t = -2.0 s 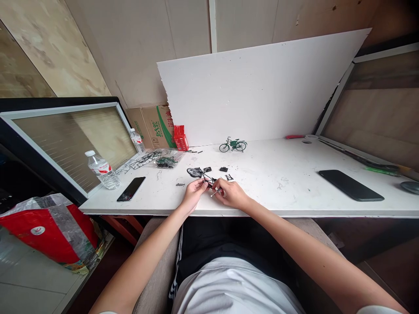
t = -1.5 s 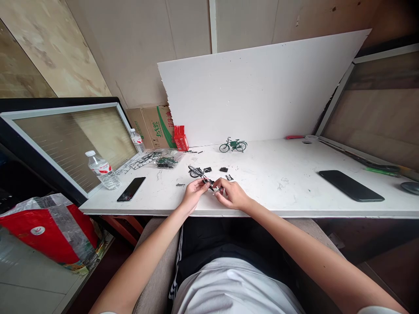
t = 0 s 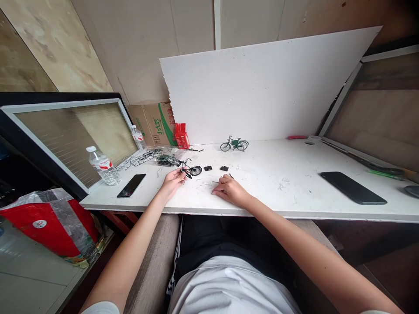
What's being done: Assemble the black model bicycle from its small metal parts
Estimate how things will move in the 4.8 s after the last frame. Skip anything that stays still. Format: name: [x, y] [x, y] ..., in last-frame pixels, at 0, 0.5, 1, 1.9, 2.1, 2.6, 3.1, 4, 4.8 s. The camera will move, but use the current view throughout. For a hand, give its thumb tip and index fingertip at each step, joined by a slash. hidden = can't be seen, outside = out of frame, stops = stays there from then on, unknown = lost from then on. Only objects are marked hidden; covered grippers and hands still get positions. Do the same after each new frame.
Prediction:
black model bicycle: [185, 168] [184, 169] [185, 170] [185, 170] [185, 170] [191, 171] [203, 175] [201, 177] [200, 176]
left hand: [186, 174]/[187, 168] [186, 176]/[186, 171] [187, 177]/[188, 172] [186, 177]/[187, 171] [187, 177]/[187, 170] [194, 181]/[194, 173] [206, 185]/[206, 175] [196, 176]/[205, 183] [203, 181]/[203, 183]
right hand: [213, 193]/[213, 195] [217, 190]/[216, 194] [216, 190]/[215, 192] [225, 179]/[221, 178] [224, 181]/[224, 183] [227, 177]/[222, 179] [219, 176]/[217, 180] [212, 186]/[208, 186] [219, 177]/[214, 175]

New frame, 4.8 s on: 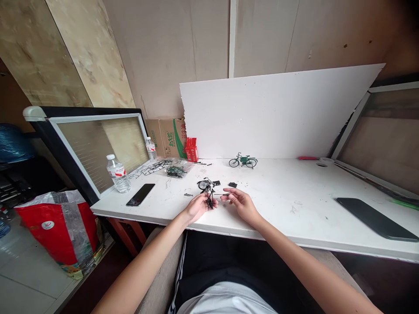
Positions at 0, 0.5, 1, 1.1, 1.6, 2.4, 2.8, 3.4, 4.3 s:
small black-handled screwdriver: [224, 194] [220, 196] [217, 197] [217, 197] [217, 199] stops
right hand: [228, 194]/[223, 191] [227, 195]/[222, 195] [226, 197]/[223, 196] [226, 196]/[222, 195] [226, 196]/[223, 198] stops

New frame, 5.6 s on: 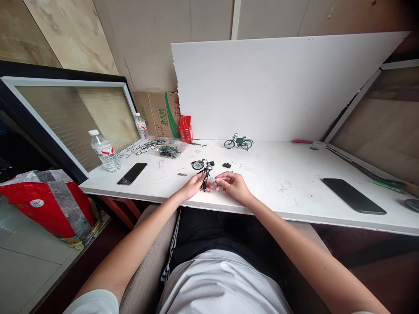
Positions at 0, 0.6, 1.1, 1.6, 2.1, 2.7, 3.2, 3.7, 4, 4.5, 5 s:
small black-handled screwdriver: [217, 178] [219, 178] [224, 174] [223, 177] [224, 179] [221, 179] [224, 181] stops
right hand: [217, 180]/[216, 180] [219, 179]/[217, 180] [221, 176]/[220, 174] [219, 181]/[221, 173] [218, 181]/[221, 176] [219, 178]/[214, 175] [216, 182]/[218, 176] [216, 183]/[220, 180] stops

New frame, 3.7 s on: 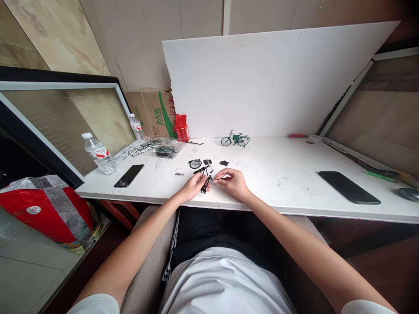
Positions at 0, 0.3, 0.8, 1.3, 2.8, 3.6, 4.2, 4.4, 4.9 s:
right hand: [214, 181]/[217, 178] [214, 181]/[216, 178] [214, 181]/[217, 178] [214, 178]/[217, 179] [218, 176]/[219, 176] [232, 172]/[230, 160] [228, 174]/[227, 172] stops

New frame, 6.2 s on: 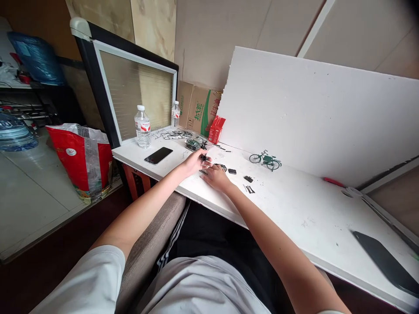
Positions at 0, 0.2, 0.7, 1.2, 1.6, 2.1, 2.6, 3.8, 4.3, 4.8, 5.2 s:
black model bicycle: [204, 153] [201, 151] [201, 153] [207, 158] [200, 158] [202, 160] [205, 161] [224, 173] [225, 174] stops
small dark gray metal bicycle part: [202, 172] [203, 171] [210, 172] [211, 169] [207, 168] [215, 165] [235, 174] hidden hidden hidden hidden
left hand: [208, 152]/[206, 155] [206, 150]/[204, 153] [205, 153]/[205, 156] [212, 161]/[210, 164] [206, 159]/[204, 162] [207, 161]/[205, 163] [209, 164]/[204, 164] [226, 180]/[224, 181] [227, 181]/[224, 181] [230, 183]/[228, 183] [232, 184]/[228, 184]
right hand: [202, 176]/[203, 172] [206, 173]/[205, 174] [214, 171]/[214, 173] [214, 171]/[211, 171] [213, 173]/[208, 168] [218, 169]/[217, 170] [234, 174]/[234, 178] [220, 219]/[217, 222] [211, 229]/[209, 230] [224, 214]/[223, 215] [246, 190]/[238, 186]

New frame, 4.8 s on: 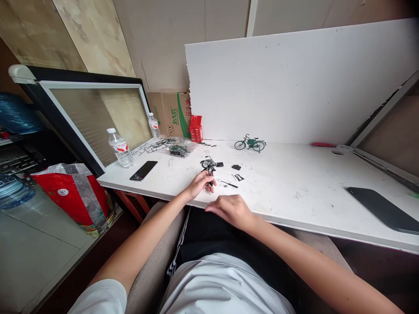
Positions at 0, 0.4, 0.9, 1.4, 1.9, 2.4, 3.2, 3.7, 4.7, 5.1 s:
left hand: [213, 177]/[213, 178] [216, 179]/[214, 179] [219, 183]/[217, 178] [220, 183]/[218, 179] [221, 184]/[218, 180] [222, 187]/[219, 181] [217, 181]/[216, 182] [212, 175]/[211, 176] stops
right hand: [210, 211]/[211, 211] [228, 181]/[221, 178] [225, 182]/[221, 182] [225, 182]/[222, 183] [225, 183]/[223, 183] [225, 185]/[222, 183] [223, 185]/[222, 184] [247, 171]/[242, 169] [238, 176]/[234, 172] [211, 161]/[217, 152]

